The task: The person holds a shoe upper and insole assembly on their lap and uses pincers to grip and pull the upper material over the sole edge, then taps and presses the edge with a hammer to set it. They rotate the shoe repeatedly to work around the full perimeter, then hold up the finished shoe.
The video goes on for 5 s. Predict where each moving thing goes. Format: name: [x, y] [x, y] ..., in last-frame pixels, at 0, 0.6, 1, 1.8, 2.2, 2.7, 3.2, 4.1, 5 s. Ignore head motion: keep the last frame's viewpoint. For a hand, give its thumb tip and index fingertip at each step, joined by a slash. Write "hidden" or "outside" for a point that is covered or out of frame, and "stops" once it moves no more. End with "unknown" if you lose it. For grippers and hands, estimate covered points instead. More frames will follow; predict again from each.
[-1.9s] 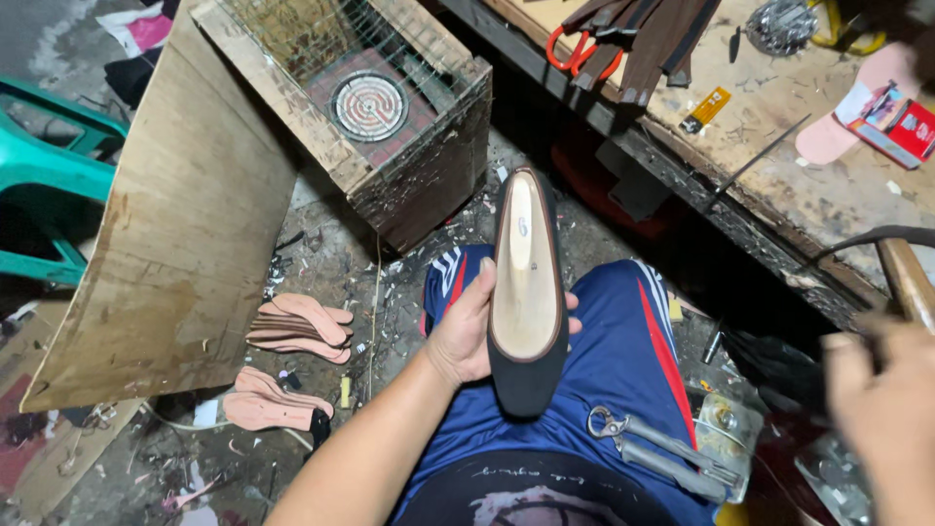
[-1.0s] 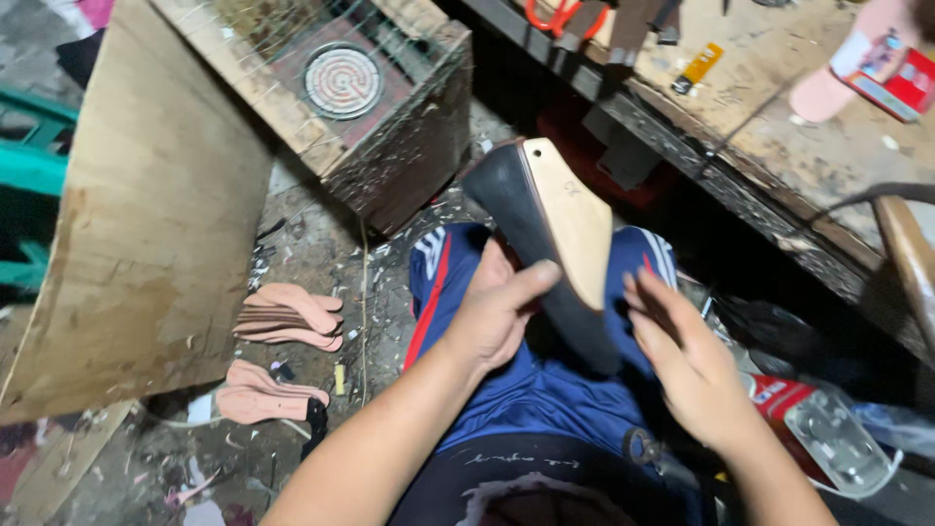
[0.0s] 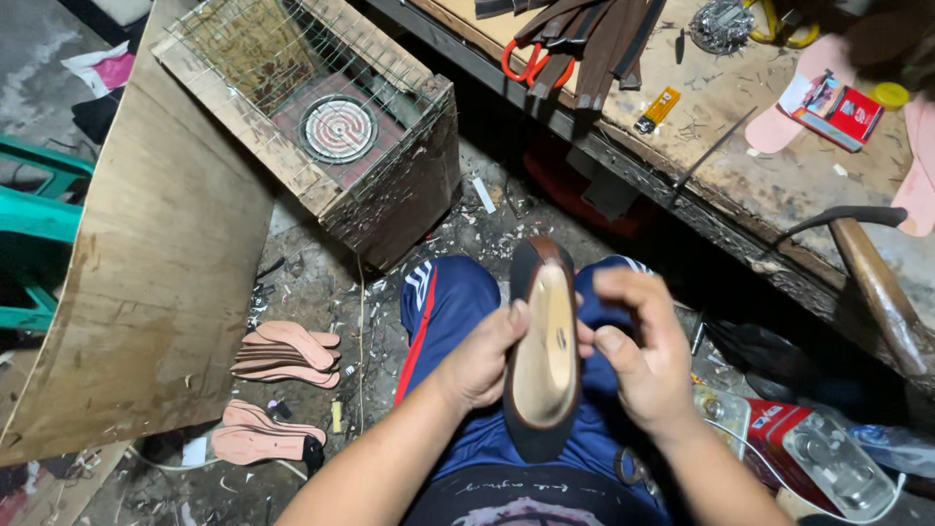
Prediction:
black shoe on a last: [542, 351] [543, 377] [539, 372] [535, 332] [474, 355] [383, 288] [398, 316] [413, 313] [410, 256]
grey-handled pincers: [634, 470] hidden hidden hidden hidden [651, 459] [453, 403] [456, 406] [675, 158]
left hand: [516, 305]/[576, 301] [525, 324]/[567, 330] [524, 314]/[560, 321] [501, 287]/[500, 273] [419, 241]/[472, 260] [302, 209]/[349, 208] [389, 237]/[397, 250] [402, 249]/[406, 265] [402, 301]/[424, 257]
right hand: [598, 331]/[600, 288] [537, 314]/[531, 274] [540, 299]/[530, 268] [539, 376]/[535, 317] [545, 418]/[544, 374] [634, 460]/[618, 432] [459, 427]/[424, 380] [451, 376]/[423, 390] [687, 125]/[654, 137]

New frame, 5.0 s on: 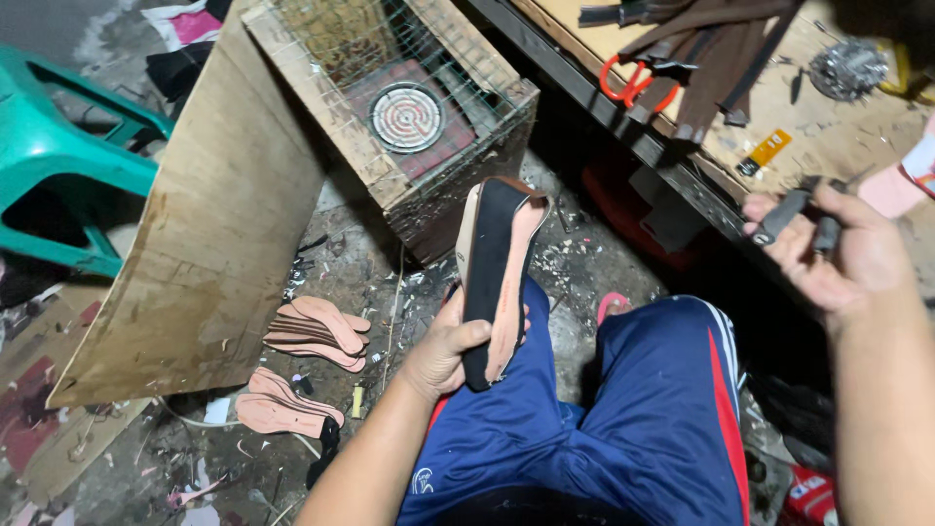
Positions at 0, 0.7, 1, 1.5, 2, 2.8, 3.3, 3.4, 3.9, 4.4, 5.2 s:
black shoe on a last: [497, 278] [298, 217] [338, 168] [373, 102] [379, 103] [377, 102] [377, 98] [375, 98] [325, 246] [526, 312] [552, 314]
grey-handled pincers: [796, 215] [700, 332] [692, 325] [687, 317] [690, 315] [689, 313] [693, 314] [692, 316] [684, 319] [607, 373] [650, 413]
left hand: [487, 327]/[505, 278] [339, 243]/[273, 233] [371, 189]/[315, 157] [333, 90]/[347, 95] [331, 98]/[341, 111] [336, 99]/[340, 110] [322, 91]/[341, 103] [359, 91]/[340, 93] [365, 273]/[322, 251] [496, 367]/[501, 266] [457, 274]/[486, 258]
right hand: [818, 182]/[771, 187] [678, 343]/[698, 318] [670, 334]/[688, 293] [650, 321]/[666, 275] [663, 314]/[681, 283] [657, 312]/[677, 278] [658, 312]/[682, 281] [663, 316]/[689, 281] [664, 339]/[676, 308] [550, 409]/[569, 363] [622, 416]/[655, 389]

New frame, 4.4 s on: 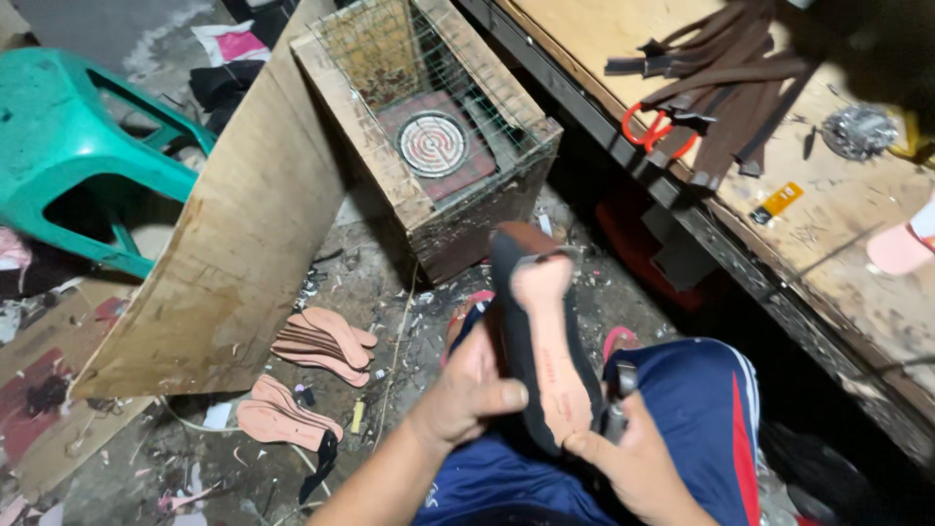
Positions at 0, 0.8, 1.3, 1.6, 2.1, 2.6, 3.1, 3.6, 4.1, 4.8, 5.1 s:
black shoe on a last: [546, 339] [570, 342] [584, 383] [611, 393] [638, 394] [654, 393] [664, 406] [581, 366] [574, 347] [594, 351] [598, 352]
grey-handled pincers: [619, 405] [660, 447] [735, 407] [887, 288] [891, 293] [891, 293] [891, 293] [891, 293] [891, 293] [914, 292] [713, 324]
wooden-handled hammer: hidden outside outside outside outside [870, 470] [910, 503] outside outside outside outside
left hand: [522, 389]/[527, 293] [483, 298]/[510, 284] [528, 394]/[518, 329] [564, 414]/[555, 340] [602, 427]/[599, 331] [616, 419]/[611, 334] [611, 432]/[600, 354] [556, 390]/[541, 308] [573, 376]/[566, 272] [575, 329]/[624, 296] [620, 318]/[631, 264]
right hand: [563, 435]/[582, 392] [633, 448]/[667, 423] [702, 424]/[744, 398] [854, 309]/[925, 269] [905, 402]/outside [786, 508]/[782, 480] [735, 520]/[739, 507] outside outside [894, 299]/[886, 279] [645, 347]/[675, 315]

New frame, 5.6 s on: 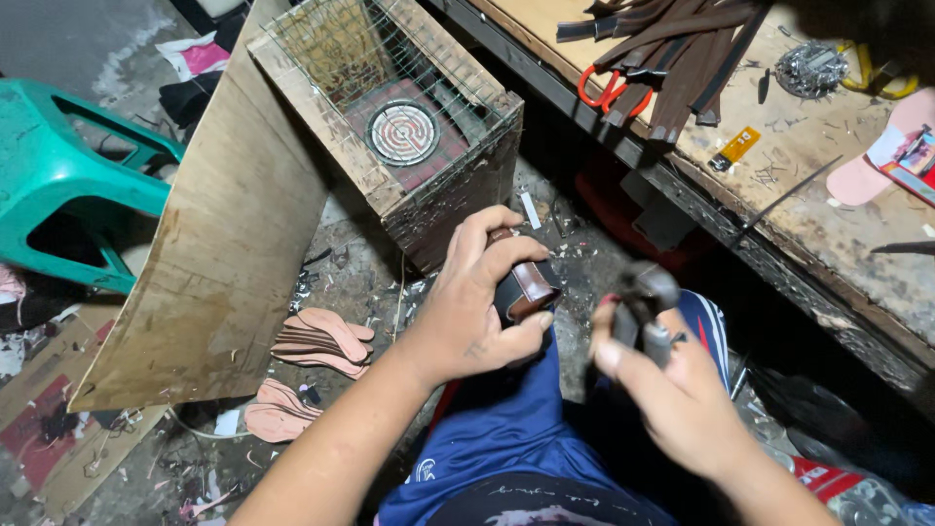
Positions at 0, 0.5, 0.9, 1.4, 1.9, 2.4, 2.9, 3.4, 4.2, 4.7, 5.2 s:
black shoe on a last: [522, 285] [553, 320] [538, 304] [550, 306] [544, 313] [539, 308] [554, 312] [556, 332] [557, 351] [550, 344] [548, 342]
grey-handled pincers: [640, 321] [630, 388] [596, 354] [619, 368] [597, 364] [568, 342] [566, 346] [561, 372] [575, 382] [566, 369] [555, 371]
left hand: [541, 316]/[539, 248] [563, 362]/[585, 288] [555, 344]/[564, 269] [560, 352]/[576, 273] [551, 362]/[566, 281] [541, 308]/[551, 265] [535, 313]/[549, 282] [529, 339]/[541, 303] [537, 366]/[546, 325] [529, 356]/[538, 322] [528, 350]/[530, 322]
right hand: [597, 346]/[593, 319] [617, 421]/[608, 358] [570, 367]/[576, 336] [603, 393]/[607, 324] [593, 393]/[612, 375] [560, 361]/[573, 341] [569, 368]/[587, 350] [573, 400]/[590, 382] [576, 417]/[580, 405] [581, 396]/[585, 374] [560, 388]/[578, 373]

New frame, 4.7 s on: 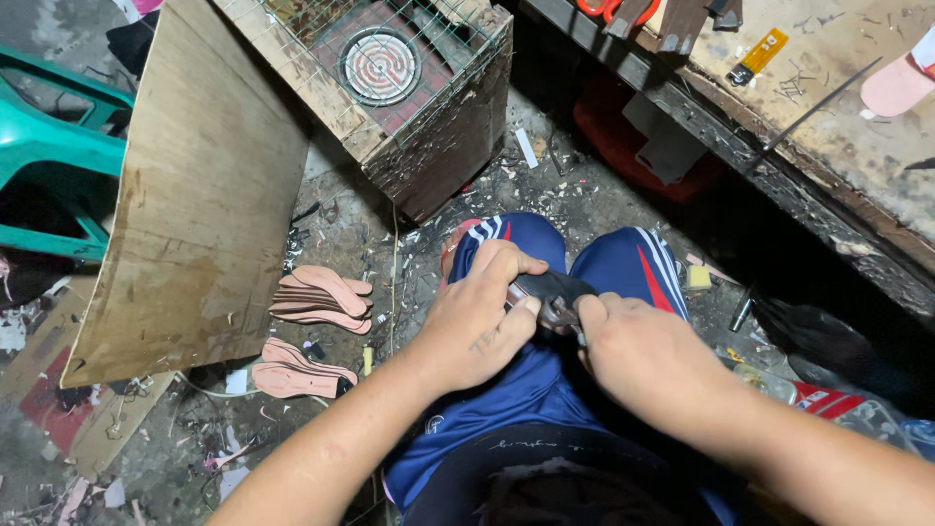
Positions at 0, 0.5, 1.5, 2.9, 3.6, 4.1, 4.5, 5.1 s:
black shoe on a last: [549, 295] [548, 293] [544, 301] [549, 294] [544, 297] [548, 294] [549, 290] [596, 305]
grey-handled pincers: [568, 320] [556, 322] [551, 333] [565, 385] [532, 333] [541, 367] [537, 328] [648, 411]
left hand: [527, 310]/[536, 272] [526, 303]/[527, 272] [516, 320]/[514, 287] [516, 293]/[512, 263] [516, 301]/[513, 273] [508, 304]/[503, 261] [519, 295]/[499, 261] [529, 285]/[532, 267]
right hand: [585, 348]/[589, 325] [562, 340]/[582, 323] [538, 359]/[555, 347] [541, 348]/[533, 361] [528, 361]/[535, 348] [538, 352]/[507, 331] [530, 354]/[528, 345] [652, 441]/[636, 381]

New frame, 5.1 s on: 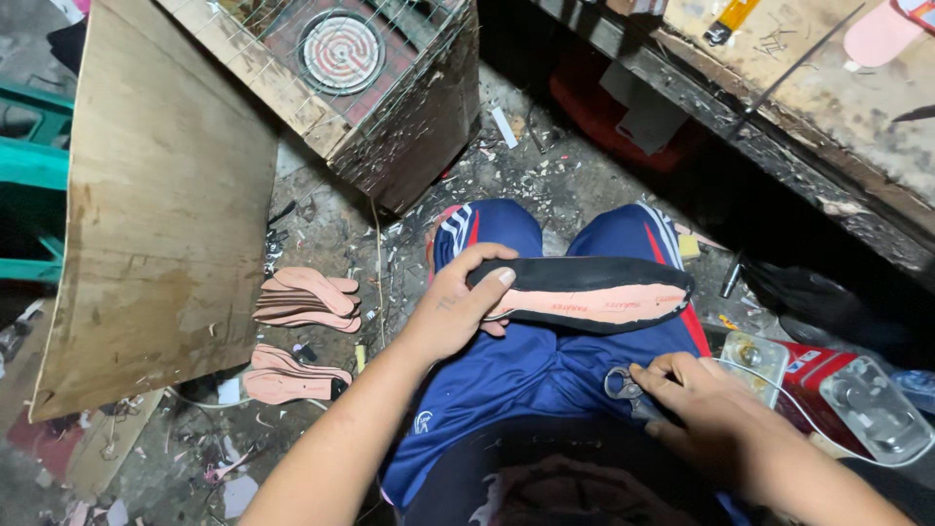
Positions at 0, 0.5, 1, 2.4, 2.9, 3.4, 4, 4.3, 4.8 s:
black shoe on a last: [581, 294] [594, 293] [595, 288] [585, 302] [559, 312] [629, 291] [661, 258] [679, 241] [682, 224]
grey-handled pincers: [643, 397] [678, 423] [678, 423] [678, 423] [678, 423] [721, 384] [712, 276] [729, 261] [705, 259]
wooden-handled hammer: [917, 114] [917, 114] outside [805, 191] outside outside stops
left hand: [509, 278]/[512, 258] [522, 279]/[520, 259] [525, 330]/[517, 240] [519, 339]/[513, 264] [551, 263]/[562, 195] [663, 231]/[665, 184] [685, 250]/[685, 189] [697, 253]/[700, 189] [702, 236]/[709, 177]
right hand: [649, 428]/[629, 367] [861, 250]/[899, 204] [881, 245]/[926, 237] [783, 240]/[827, 202] [905, 254]/outside [718, 408]/[704, 379] [707, 300]/[702, 264] [729, 276]/[730, 244] [709, 271]/[720, 246]

